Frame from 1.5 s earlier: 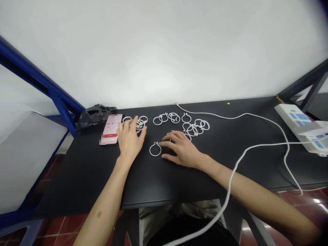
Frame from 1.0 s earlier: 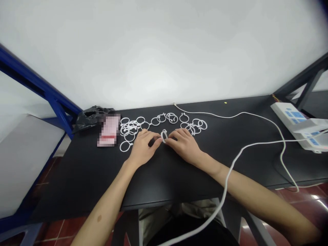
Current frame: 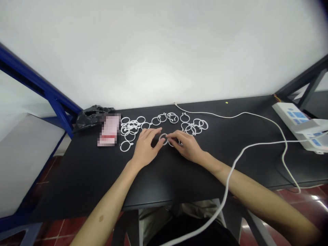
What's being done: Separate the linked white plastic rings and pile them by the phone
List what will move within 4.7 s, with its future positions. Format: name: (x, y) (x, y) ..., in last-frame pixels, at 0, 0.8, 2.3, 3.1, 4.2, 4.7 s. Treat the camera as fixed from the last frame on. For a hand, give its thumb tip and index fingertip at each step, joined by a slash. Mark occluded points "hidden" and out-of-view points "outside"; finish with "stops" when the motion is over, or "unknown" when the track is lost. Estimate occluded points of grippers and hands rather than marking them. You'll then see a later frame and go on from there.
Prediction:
white plastic ring: (156, 121) (155, 122) (163, 141) hidden hidden hidden
white plastic ring: (162, 118) (162, 118) (162, 118) (163, 120) (163, 140) (163, 140)
left hand: (163, 138)/(163, 129) (144, 129)/(141, 119) (167, 144)/(168, 133) (144, 133)/(143, 122) (167, 144)/(166, 132) (167, 144)/(167, 132)
right hand: (170, 141)/(167, 138) (165, 120)/(158, 116) (170, 140)/(167, 140) (166, 118)/(162, 117) (172, 139)/(165, 136) (171, 139)/(166, 138)

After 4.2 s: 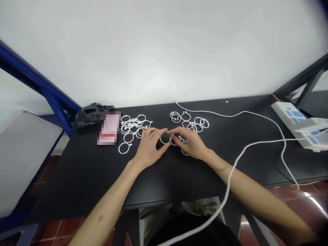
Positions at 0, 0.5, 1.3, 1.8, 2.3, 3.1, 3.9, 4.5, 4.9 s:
white plastic ring: (176, 118) (176, 118) (175, 119) (173, 120) (162, 137) (162, 136) hidden hidden hidden
white plastic ring: (175, 141) (175, 141) (175, 141) (175, 141) (175, 141) (175, 141) (174, 139) (165, 141) (162, 139)
left hand: (168, 142)/(168, 130) (169, 142)/(168, 130) (154, 132)/(153, 124) (162, 136)/(162, 131) (159, 134)/(162, 131) (167, 140)/(165, 129) (143, 132)/(136, 123) (169, 145)/(168, 135) (165, 142)/(164, 133)
right hand: (173, 137)/(167, 134) (173, 138)/(168, 137) (177, 120)/(177, 115) (171, 115)/(172, 117) (167, 136)/(165, 130) (169, 134)/(165, 134) (177, 134)/(175, 133) (169, 136)/(171, 137) (169, 138)/(164, 135)

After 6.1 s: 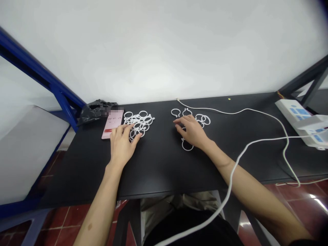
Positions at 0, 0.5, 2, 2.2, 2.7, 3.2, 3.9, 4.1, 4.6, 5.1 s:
white plastic ring: (188, 145) (188, 145) (167, 137) (167, 138) (138, 143) (133, 144) stops
white plastic ring: hidden (184, 131) (184, 131) (184, 131) (184, 131) (184, 131) (184, 131) (184, 131) (185, 131) (172, 125)
left hand: (140, 133)/(135, 125) (174, 147)/(175, 141) (170, 141)/(167, 131) (169, 141)/(168, 132) (143, 146)/(136, 134) (140, 143)/(134, 129) (148, 134)/(142, 121) (148, 133)/(142, 120) (175, 137)/(183, 130) (171, 129)/(171, 131)
right hand: (177, 125)/(174, 123) (182, 125)/(185, 127) (173, 135)/(169, 133) (173, 135)/(171, 134) (172, 134)/(168, 128) (173, 132)/(170, 129) (179, 124)/(176, 123) (188, 119)/(183, 119) (188, 121)/(182, 121) (180, 125)/(175, 124)

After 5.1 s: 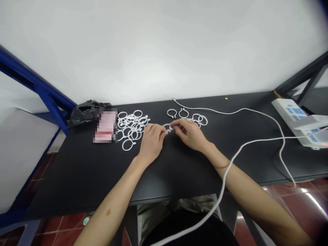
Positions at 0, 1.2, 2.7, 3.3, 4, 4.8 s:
white plastic ring: (172, 113) (172, 113) (169, 121) (157, 136) (157, 138) hidden
left hand: (166, 131)/(167, 133) (172, 136)/(169, 127) (136, 130)/(138, 123) (160, 141)/(158, 129) (161, 142)/(157, 132) (135, 129)/(127, 122)
right hand: (176, 127)/(171, 126) (173, 130)/(169, 128) (172, 124)/(172, 123) (165, 136)/(160, 133) (165, 137)/(161, 135) (192, 116)/(187, 116)

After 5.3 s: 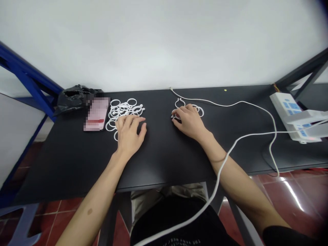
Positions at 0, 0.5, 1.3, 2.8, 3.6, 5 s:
white plastic ring: (176, 117) (156, 124) (155, 124) (154, 125) (122, 109) hidden
white plastic ring: (176, 113) (159, 125) (160, 126) (156, 127) (159, 123) (155, 124)
left hand: (144, 124)/(145, 120) (152, 130)/(153, 120) (155, 130)/(156, 130) (153, 131)/(157, 130) (131, 114)/(132, 110) (159, 131)/(161, 130)
right hand: (174, 119)/(173, 115) (162, 127)/(158, 121) (161, 122)/(159, 116) (161, 124)/(158, 123) (157, 133)/(157, 125) (164, 121)/(160, 123)

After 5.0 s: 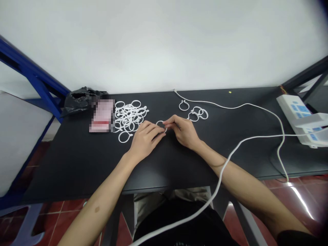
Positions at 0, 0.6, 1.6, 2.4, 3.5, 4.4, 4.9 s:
white plastic ring: (184, 106) (185, 105) (161, 117) (159, 123) (159, 124) hidden hidden
white plastic ring: (193, 117) (193, 117) (193, 117) (193, 117) (193, 117) (187, 109) (162, 122)
left hand: (163, 134)/(165, 132) (141, 106)/(142, 107) (161, 122)/(162, 122) (164, 126)/(162, 115) (164, 127)/(160, 118) (152, 125)/(152, 114) (161, 128)/(164, 127)
right hand: (169, 123)/(165, 126) (178, 113)/(177, 108) (165, 126)/(164, 125) (166, 124)/(165, 121) (168, 122)/(165, 118) (186, 113)/(185, 109) (169, 123)/(165, 117)

